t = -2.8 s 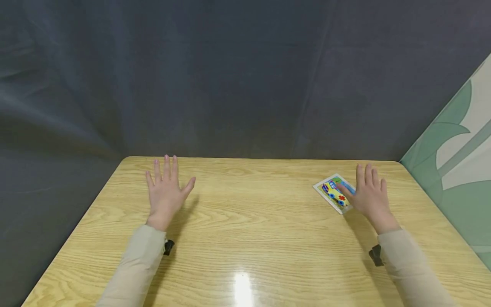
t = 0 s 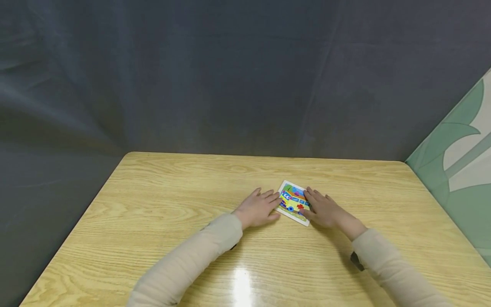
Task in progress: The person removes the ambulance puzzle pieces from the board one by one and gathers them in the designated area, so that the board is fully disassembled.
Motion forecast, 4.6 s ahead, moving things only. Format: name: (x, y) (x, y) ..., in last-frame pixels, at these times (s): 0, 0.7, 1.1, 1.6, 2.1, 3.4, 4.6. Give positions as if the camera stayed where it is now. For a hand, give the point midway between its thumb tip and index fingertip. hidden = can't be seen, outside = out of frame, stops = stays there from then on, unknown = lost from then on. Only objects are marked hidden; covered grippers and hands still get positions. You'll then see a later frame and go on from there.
white-framed ambulance puzzle board: (295, 203) (280, 206) (271, 207) (263, 209) stops
green tree corner puzzle piece: (288, 188) (270, 193) (261, 195) (252, 198) (253, 197) stops
blue puzzle piece with pink siren: (298, 192) (281, 195) (271, 197) (262, 198) stops
blue and orange corner puzzle piece: (304, 195) (289, 196) (280, 198) (271, 199) hidden hidden hidden
puzzle piece with cartoon ambulance eyes: (285, 196) (269, 202) (260, 205) (252, 208) stops
left hand: (287, 207) (272, 214) (260, 203) unknown

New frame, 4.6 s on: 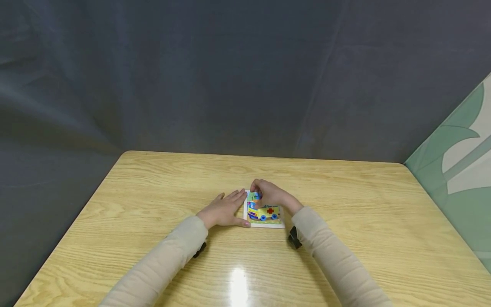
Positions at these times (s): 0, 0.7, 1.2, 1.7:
green tree corner puzzle piece: (255, 196) (255, 195) (274, 182) (297, 181)
right hand: (258, 200) (259, 190) (283, 177) (307, 177)

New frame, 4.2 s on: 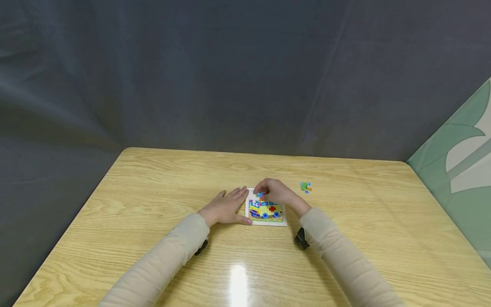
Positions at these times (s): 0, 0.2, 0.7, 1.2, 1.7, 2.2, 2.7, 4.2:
blue puzzle piece with pink siren: (262, 195) (262, 196) (263, 194) (264, 194) (263, 194) (265, 194) (265, 193) (317, 177)
right hand: (263, 196) (265, 197) (266, 197) (267, 196) (267, 196) (268, 196) (275, 194) (327, 176)

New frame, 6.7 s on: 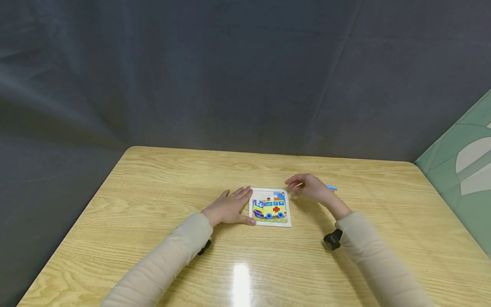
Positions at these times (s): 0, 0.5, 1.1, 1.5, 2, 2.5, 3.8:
blue and orange corner puzzle piece: (279, 196) (279, 196) (280, 197) (280, 196) (279, 195) (282, 192) (337, 182)
right hand: (295, 189) (285, 196) (285, 197) (284, 197) (283, 197) (287, 192) (347, 181)

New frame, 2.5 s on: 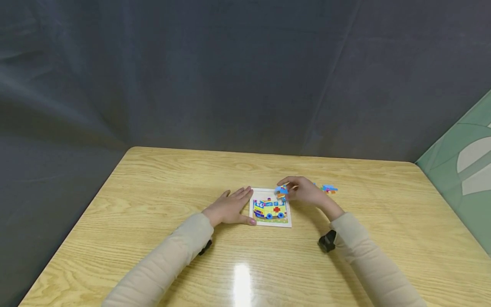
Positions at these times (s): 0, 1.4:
blue and orange corner puzzle piece: (282, 192) (337, 183)
right hand: (287, 192) (347, 181)

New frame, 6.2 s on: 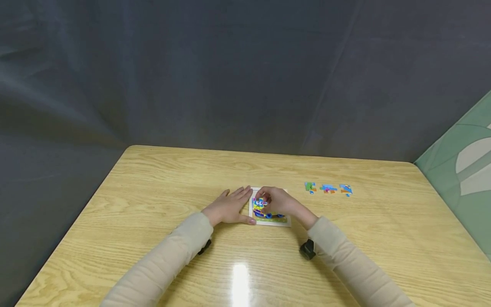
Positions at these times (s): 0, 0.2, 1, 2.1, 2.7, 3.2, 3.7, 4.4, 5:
puzzle piece with cartoon ambulance eyes: (259, 203) (259, 203) (267, 195) (308, 198) (314, 199) stops
right hand: (265, 206) (264, 206) (275, 192) (315, 196) (323, 197) (324, 200) (324, 199) (298, 194) (275, 205)

